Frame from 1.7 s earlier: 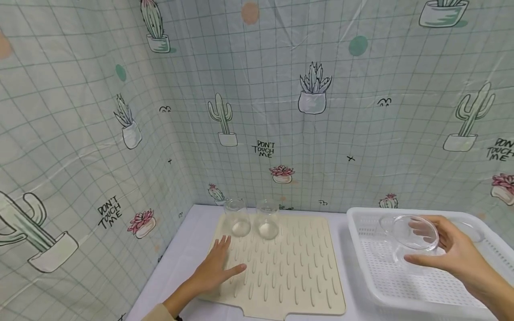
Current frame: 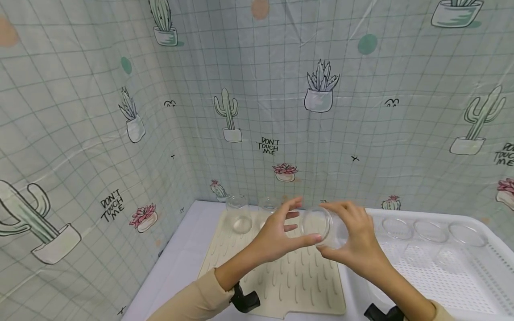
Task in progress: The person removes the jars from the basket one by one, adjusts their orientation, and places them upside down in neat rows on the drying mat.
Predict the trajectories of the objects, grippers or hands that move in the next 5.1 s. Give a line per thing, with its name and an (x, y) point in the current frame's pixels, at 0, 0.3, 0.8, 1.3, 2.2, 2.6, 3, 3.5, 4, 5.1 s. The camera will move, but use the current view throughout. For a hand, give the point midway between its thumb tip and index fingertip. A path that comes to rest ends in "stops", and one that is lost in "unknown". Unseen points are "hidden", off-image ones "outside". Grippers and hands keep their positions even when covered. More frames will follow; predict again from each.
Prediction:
clear glass jar: (324, 226) (319, 229) (315, 231) (313, 228) (321, 223) (325, 224) (325, 225) (328, 222) (325, 213) (307, 218)
left hand: (311, 214) (315, 219) (319, 224) (315, 221) (307, 213) (310, 215) (307, 217) (291, 222) (265, 234) unknown
right hand: (321, 226) (316, 227) (314, 229) (315, 229) (349, 218) (343, 220) (341, 219) (344, 208) (344, 199) (308, 203)

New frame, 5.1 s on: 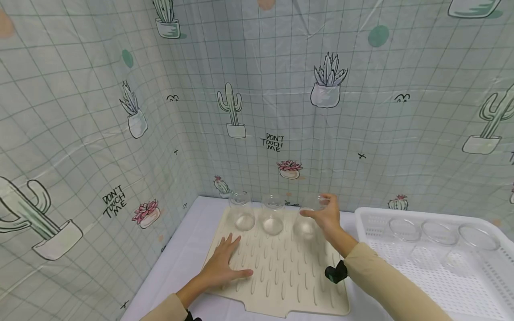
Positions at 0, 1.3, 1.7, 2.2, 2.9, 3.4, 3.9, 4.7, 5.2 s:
right hand: (312, 202) (301, 206) (303, 204) (322, 188) (395, 178) (461, 192) (483, 216) (478, 226) (473, 232)

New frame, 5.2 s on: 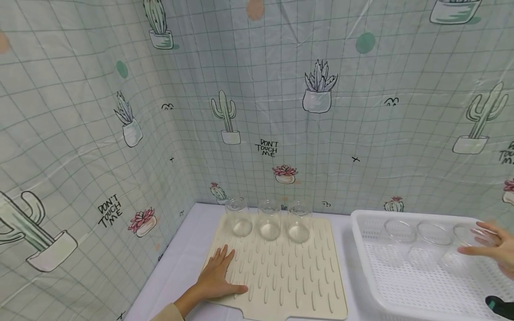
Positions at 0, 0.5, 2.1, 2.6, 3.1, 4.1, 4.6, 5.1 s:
clear glass jar: (465, 248) (465, 248) hidden hidden (475, 224) (376, 219) (339, 217) (311, 227)

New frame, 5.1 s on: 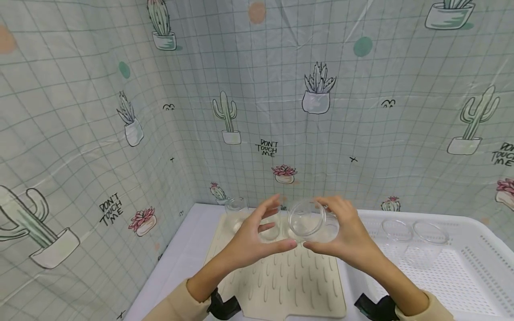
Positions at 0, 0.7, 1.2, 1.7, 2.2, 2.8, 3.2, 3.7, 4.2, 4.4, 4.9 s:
clear glass jar: (312, 222) (297, 232) (295, 231) (301, 226) (304, 224) (305, 227) (304, 227) (300, 225) (289, 223) (281, 223) (264, 227)
left hand: (287, 216) (304, 223) (301, 225) (290, 216) (288, 213) (290, 217) (287, 219) (267, 222) (245, 230) (239, 235) (234, 253)
right hand: (309, 222) (302, 230) (297, 232) (321, 215) (330, 213) (322, 215) (321, 215) (317, 212) (303, 208) (297, 209) (276, 214)

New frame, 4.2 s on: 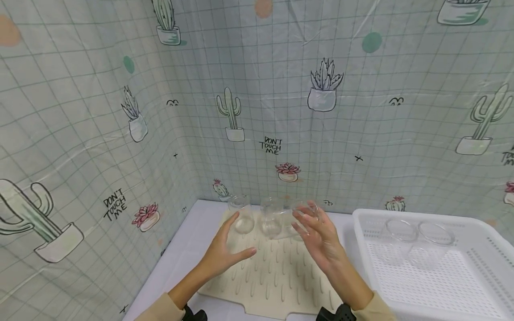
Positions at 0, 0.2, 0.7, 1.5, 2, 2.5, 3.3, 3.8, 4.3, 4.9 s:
clear glass jar: (292, 222) (284, 222) (267, 226) (242, 239) (233, 244) stops
left hand: (249, 228) (243, 233) (237, 251) (231, 259) unknown
right hand: (308, 207) (301, 207) (279, 212) (243, 224) (232, 230) (228, 231) (234, 222) (250, 213) (285, 203) (343, 193)

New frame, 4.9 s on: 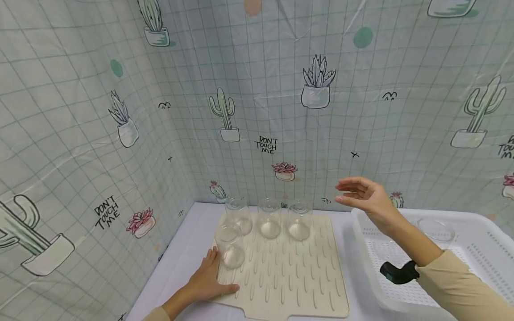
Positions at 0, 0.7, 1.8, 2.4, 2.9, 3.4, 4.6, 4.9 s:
clear glass jar: (432, 238) (432, 238) (432, 238) (429, 243) (429, 244) hidden (454, 216) (438, 214)
right hand: (340, 192) (407, 192) (441, 219) (428, 230) (424, 233) unknown

